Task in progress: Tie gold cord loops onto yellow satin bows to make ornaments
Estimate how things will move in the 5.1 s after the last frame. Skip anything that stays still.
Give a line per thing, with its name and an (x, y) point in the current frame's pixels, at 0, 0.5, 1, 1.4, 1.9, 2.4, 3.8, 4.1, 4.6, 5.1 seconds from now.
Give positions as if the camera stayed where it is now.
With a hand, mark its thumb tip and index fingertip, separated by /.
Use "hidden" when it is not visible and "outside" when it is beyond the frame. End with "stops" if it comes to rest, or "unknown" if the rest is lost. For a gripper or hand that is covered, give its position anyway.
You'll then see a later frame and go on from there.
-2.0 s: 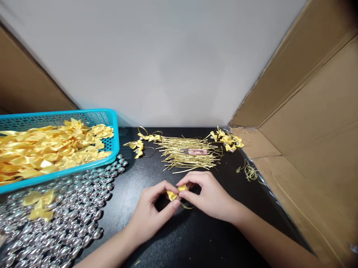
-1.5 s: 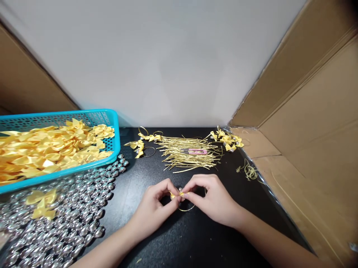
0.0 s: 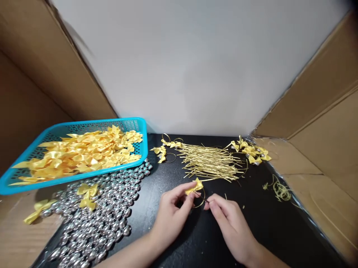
yellow satin bow: (195, 188) (197, 189) (197, 190) (200, 193) (201, 194) (196, 186) (203, 194) (203, 195) (201, 194) (208, 195)
pink thread snips: (208, 202) (212, 201) (213, 202) (212, 203) (218, 204) (213, 157) (216, 159) stops
left hand: (196, 194)/(199, 185) (193, 199)/(199, 187) (193, 200)/(200, 188) (195, 200)/(203, 191) (197, 201)/(205, 193) (194, 195)/(195, 184) (197, 200)/(196, 194) (197, 200)/(196, 197) (200, 200)/(203, 204) (198, 199)/(199, 205)
right hand: (209, 202)/(207, 218) (212, 203)/(212, 214) (214, 204)/(213, 215) (212, 205)/(211, 215) (210, 204)/(212, 216) (212, 160)/(212, 159) (204, 190)/(207, 187) (204, 189)/(205, 189) (203, 191)/(206, 189) (200, 198)/(210, 190)

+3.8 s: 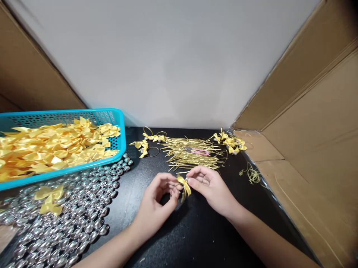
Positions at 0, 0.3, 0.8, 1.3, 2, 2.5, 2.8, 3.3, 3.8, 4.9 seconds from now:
gold cord loop: (181, 197) (179, 197) (182, 196) (182, 189) (177, 197) (181, 195) (180, 192) (179, 192) (180, 197) (191, 175)
left hand: (178, 191)/(178, 185) (178, 191)/(177, 188) (181, 191)/(185, 195) (179, 190)/(181, 196) (172, 183)/(173, 173) (181, 187)/(179, 196) (177, 182)/(175, 192) (177, 183)/(177, 193) (172, 188)/(167, 200) (179, 179)/(179, 181)
right hand: (185, 181)/(189, 178) (185, 180)/(186, 180) (184, 182)/(187, 180) (181, 189)/(191, 180) (185, 191)/(184, 183) (186, 183)/(187, 180) (185, 189)/(192, 192) (181, 193)/(183, 197) (192, 195)/(195, 201) (196, 181)/(196, 185)

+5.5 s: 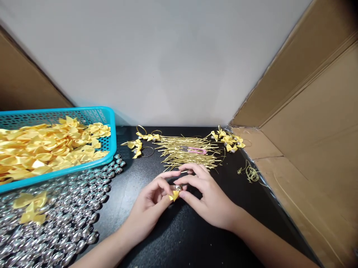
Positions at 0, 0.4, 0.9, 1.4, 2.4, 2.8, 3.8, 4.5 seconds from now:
pink thread snips: (195, 150) (195, 150) (195, 150) (195, 150) (195, 150) (195, 150) (194, 150) (191, 191)
left hand: (177, 192)/(171, 200) (175, 195)/(175, 195) (183, 194)/(185, 199) (180, 191)/(175, 198) (180, 192)/(179, 194) (178, 200)/(185, 190) (173, 192)/(169, 208) (168, 196)/(171, 208)
right hand: (181, 192)/(175, 189) (181, 193)/(180, 193) (181, 192)/(180, 187) (178, 195)/(182, 185) (182, 192)/(183, 195) (182, 193)/(181, 195) (190, 152)/(190, 147) (192, 184)/(192, 194)

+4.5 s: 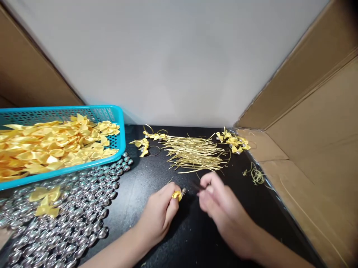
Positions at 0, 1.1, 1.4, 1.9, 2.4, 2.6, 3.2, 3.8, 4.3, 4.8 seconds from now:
yellow satin bow: (177, 195) (180, 197) (179, 196) (181, 196) (182, 196) (183, 196) (186, 149) (180, 142) (184, 181) (186, 190)
pink thread snips: (201, 191) (195, 212) (194, 214) (193, 218) (195, 213) (194, 211) (196, 160) (205, 145) (202, 151) (206, 155)
small silver bell: (183, 191) (189, 194) (188, 196) (188, 194) (191, 193) (190, 190) hidden hidden hidden hidden
left hand: (176, 194)/(178, 206) (176, 198)/(187, 199) (176, 196)/(187, 195) (177, 197)/(187, 195) (179, 198)/(189, 195) (181, 198)/(189, 198) (188, 154)/(187, 153) (187, 146)/(184, 142) (186, 177)/(190, 178) (183, 195)/(190, 198)
right hand: (201, 184)/(200, 194) (198, 204)/(191, 223) (195, 205)/(189, 226) (196, 207)/(188, 224) (199, 204)/(190, 221) (198, 203)/(191, 219) (191, 152)/(185, 160) (197, 147)/(196, 145) (202, 153)/(198, 150) (188, 191)/(189, 187)

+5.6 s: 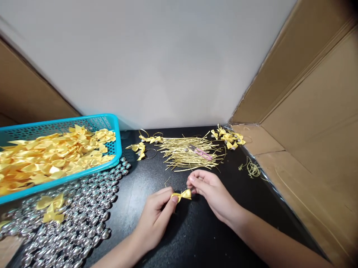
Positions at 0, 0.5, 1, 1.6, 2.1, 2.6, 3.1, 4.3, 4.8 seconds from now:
yellow satin bow: (182, 195) (180, 205) (179, 202) (180, 201) (182, 199) (181, 195) (178, 192) (183, 199) (183, 200)
left hand: (178, 194)/(173, 216) (179, 198)/(175, 218) (176, 195)/(169, 217) (179, 198)/(179, 211) (183, 199)/(180, 211) (181, 200)/(180, 206) (179, 195)/(179, 203) (183, 201)/(180, 210) (183, 201)/(184, 212)
right hand: (187, 178)/(190, 184) (183, 202)/(182, 211) (194, 185)/(194, 192) (186, 197)/(187, 205) (187, 197)/(184, 202) (190, 197)/(190, 201) (185, 191)/(184, 200) (189, 197)/(183, 199) (189, 199)/(188, 203)

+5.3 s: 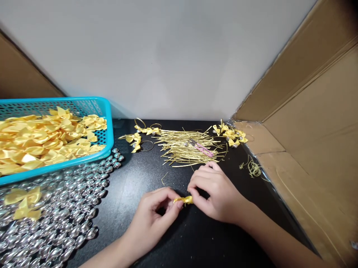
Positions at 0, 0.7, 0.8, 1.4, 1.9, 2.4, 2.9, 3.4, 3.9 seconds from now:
yellow satin bow: (184, 200) (181, 205) (181, 204) (182, 200) (190, 203) (179, 199) (181, 195) (179, 194) (181, 198)
left hand: (182, 201)/(182, 211) (178, 204)/(184, 208) (179, 205)/(182, 207) (181, 199)/(175, 203) (175, 207)/(178, 215) (177, 200)/(178, 200) (182, 198)/(180, 209) (178, 200)/(181, 205) (177, 202)/(179, 210)
right hand: (194, 188)/(194, 197) (186, 200)/(187, 205) (185, 201)/(187, 205) (189, 195)/(182, 201) (192, 187)/(190, 194) (191, 196)/(187, 203) (191, 189)/(188, 195) (184, 196)/(184, 201) (184, 195)/(183, 203)

